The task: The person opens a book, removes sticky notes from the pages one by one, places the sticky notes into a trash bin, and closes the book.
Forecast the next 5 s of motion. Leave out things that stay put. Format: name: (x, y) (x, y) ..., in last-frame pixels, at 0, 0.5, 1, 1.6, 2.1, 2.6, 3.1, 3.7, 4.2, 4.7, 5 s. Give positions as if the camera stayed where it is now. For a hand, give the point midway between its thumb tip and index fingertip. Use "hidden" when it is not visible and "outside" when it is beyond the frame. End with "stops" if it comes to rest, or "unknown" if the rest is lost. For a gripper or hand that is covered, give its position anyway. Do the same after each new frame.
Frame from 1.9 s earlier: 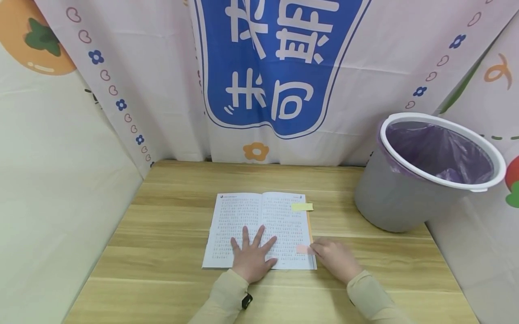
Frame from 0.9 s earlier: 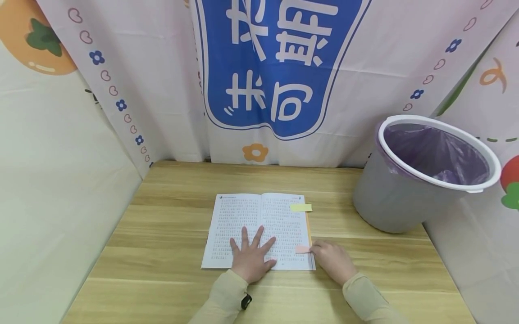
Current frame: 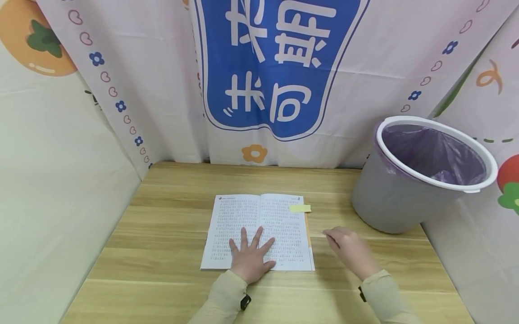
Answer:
pink sticky note: (319, 234) (365, 194) (421, 149) (432, 142) (424, 152) hidden hidden hidden hidden hidden hidden
right hand: (319, 235) (367, 200) (426, 157) (439, 151) (430, 156) (428, 152) (387, 147) (314, 192) (298, 208) stops

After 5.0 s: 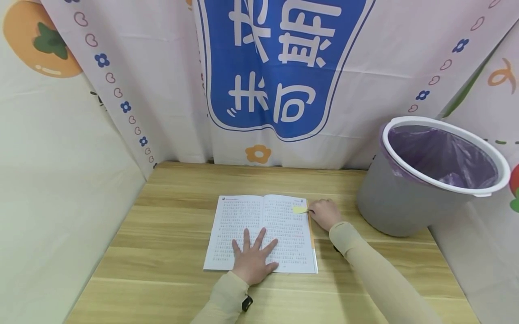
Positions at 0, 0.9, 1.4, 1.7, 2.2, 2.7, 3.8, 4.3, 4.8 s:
yellow sticky note: (302, 210) (306, 202) (331, 170) (372, 147) (433, 133) (432, 149) hidden hidden hidden
right hand: (302, 211) (305, 204) (334, 176) (376, 155) (440, 143) (438, 157) (314, 215) (301, 222) (310, 226)

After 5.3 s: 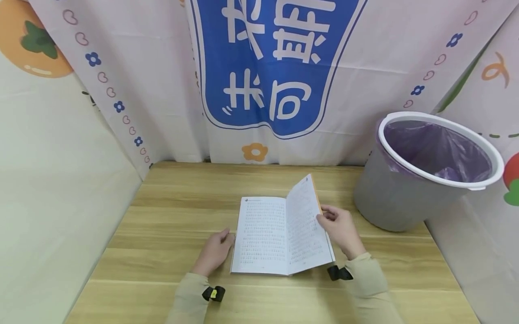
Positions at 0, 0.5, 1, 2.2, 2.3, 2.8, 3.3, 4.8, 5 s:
paperback book: (285, 231) (265, 233) (262, 233) (263, 236) (262, 236) (262, 234) (264, 230) (306, 221) (295, 221)
left hand: (225, 231) (228, 234) (226, 231) (233, 237) (233, 237) (231, 236) (234, 237) (214, 222) (215, 221)
right hand: (309, 211) (264, 207) (241, 232) (286, 224) (286, 226) (277, 228) (274, 219) (292, 209) (277, 211)

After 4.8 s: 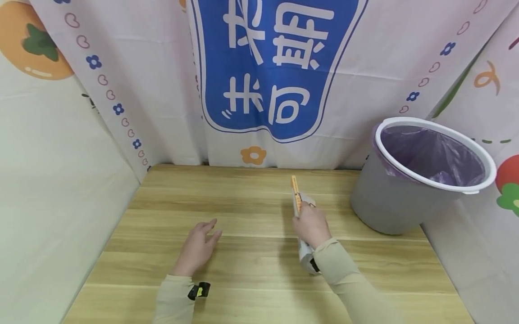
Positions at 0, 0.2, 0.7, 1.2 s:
paperback book: (305, 223) (294, 223) (287, 230) (285, 231)
right hand: (291, 212) (276, 214) (256, 228) unknown

